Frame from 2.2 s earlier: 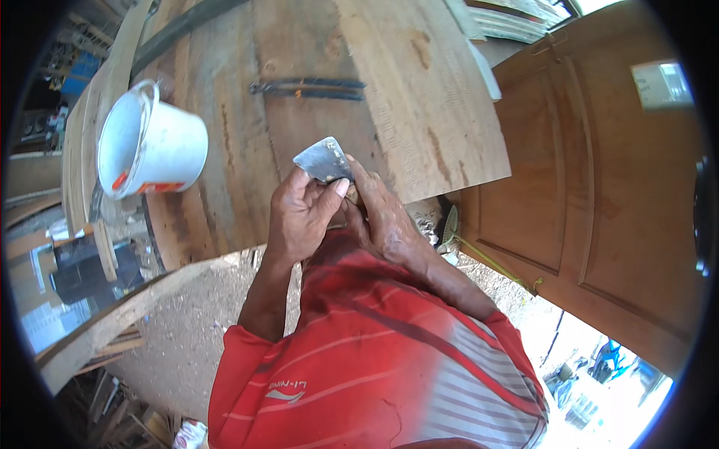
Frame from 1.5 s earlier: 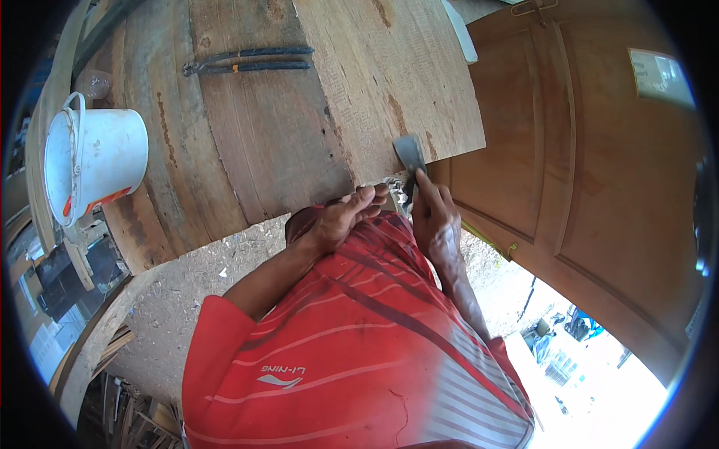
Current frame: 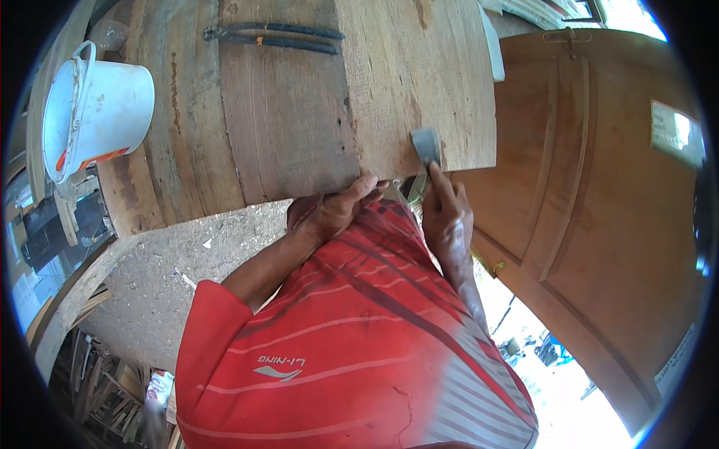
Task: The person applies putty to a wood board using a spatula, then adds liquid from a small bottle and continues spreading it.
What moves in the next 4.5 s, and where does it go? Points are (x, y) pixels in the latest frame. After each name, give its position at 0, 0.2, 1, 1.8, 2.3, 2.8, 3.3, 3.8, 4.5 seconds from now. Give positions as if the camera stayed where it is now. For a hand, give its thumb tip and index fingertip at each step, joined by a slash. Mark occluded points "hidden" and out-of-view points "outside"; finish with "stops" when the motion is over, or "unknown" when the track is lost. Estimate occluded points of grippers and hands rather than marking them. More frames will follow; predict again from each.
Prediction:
metal putty knife with wooden handle: (429, 156) (419, 104) (441, 88) (435, 55) (439, 42) (435, 24) (380, 28) (376, 22) (365, 23)
left hand: (368, 179)/(380, 172) (367, 177)/(378, 169) (333, 168)/(337, 152) (345, 174)/(365, 166) (336, 172)/(351, 158) (326, 171)/(335, 152) (325, 171)/(330, 153) (353, 174)/(342, 162) (339, 179)/(327, 165)
right hand: (431, 181)/(431, 158) (429, 149)/(428, 125) (449, 118)/(445, 99) (439, 75)/(437, 58) (447, 60)/(440, 38) (445, 43)/(439, 28) (402, 55)/(391, 33) (401, 51)/(387, 27) (386, 53)/(375, 29)

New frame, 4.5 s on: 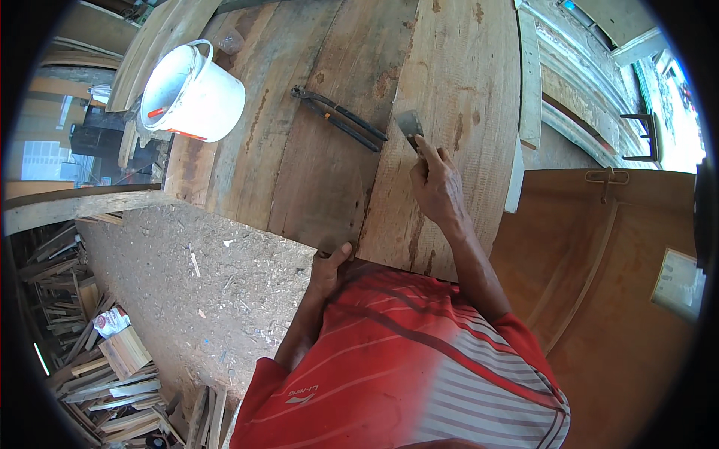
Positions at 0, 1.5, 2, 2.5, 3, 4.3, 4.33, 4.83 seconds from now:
metal putty knife with wooden handle: (413, 131) (392, 79) (436, 137) (440, 149) (437, 147) (397, 105) (398, 107) (445, 136)
left hand: (348, 247)/(346, 231) (354, 248)/(355, 242) (389, 173)/(378, 144) (396, 129)/(373, 96) (396, 137)/(377, 98) (396, 214)/(366, 157) stops
right hand: (419, 162)/(420, 138) (406, 97)/(403, 85) (441, 165)/(445, 142) (445, 184)/(449, 159) (443, 176)/(446, 156) (409, 120)/(409, 105) (409, 127)/(409, 111) (452, 161)/(453, 145)

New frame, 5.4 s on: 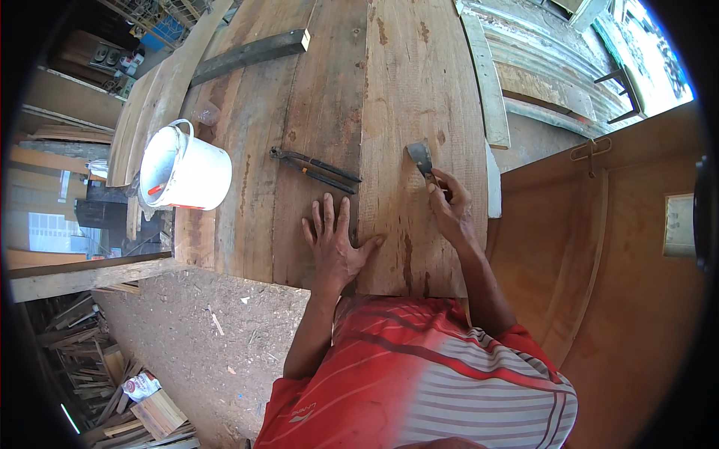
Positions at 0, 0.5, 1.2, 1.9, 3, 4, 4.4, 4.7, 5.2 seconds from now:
metal putty knife with wooden handle: (425, 165) (429, 180) (463, 179) (458, 220) (518, 170) (489, 174) (466, 136) (462, 135) (447, 136)
left hand: (381, 241)/(343, 200) (371, 231)/(340, 200) (374, 219)/(346, 194) unknown
right hand: (433, 186)/(434, 172) (438, 200)/(440, 186) (468, 206)/(468, 190) (467, 248)/(468, 226) (525, 189)/(520, 177) (493, 186)/(488, 170) (478, 151)/(470, 137) (471, 142)/(460, 129) (470, 147)/(459, 133)

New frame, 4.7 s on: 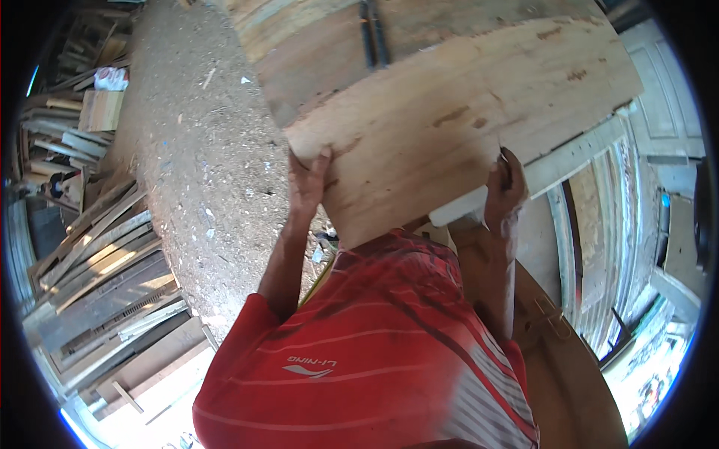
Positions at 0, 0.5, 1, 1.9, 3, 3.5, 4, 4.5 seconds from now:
metal putty knife with wooden handle: (501, 152) (490, 133) (497, 138) (545, 96) (538, 60) (552, 84) (564, 87) (568, 85)
left hand: (327, 146)/(303, 135) (333, 155)/(303, 142) (336, 154)/(301, 146) (314, 153)/(284, 143) stops
right hand: (499, 164)/(506, 148) (492, 163)/(501, 145) (498, 166)/(509, 144) (551, 125)/(554, 107) (548, 76)/(546, 71) (557, 100)/(554, 93) (571, 99)/(564, 95) (575, 94)/(564, 93)

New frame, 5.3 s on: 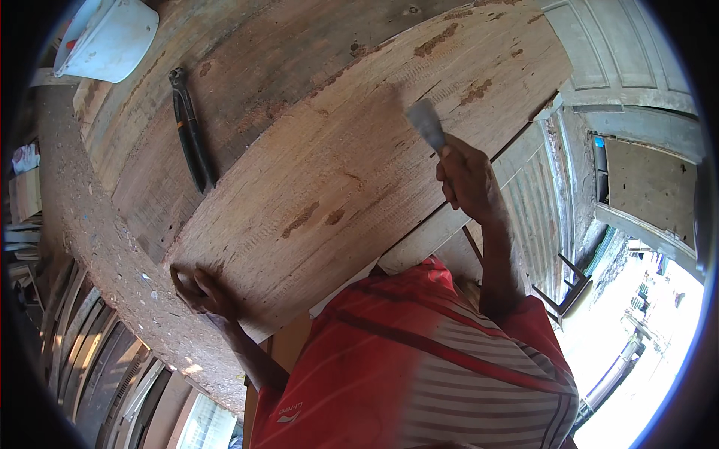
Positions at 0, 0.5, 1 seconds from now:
metal putty knife with wooden handle: (431, 131) (427, 129) (468, 135)
right hand: (448, 149)/(434, 144) (434, 161)/(434, 136) (474, 168)/(479, 144)

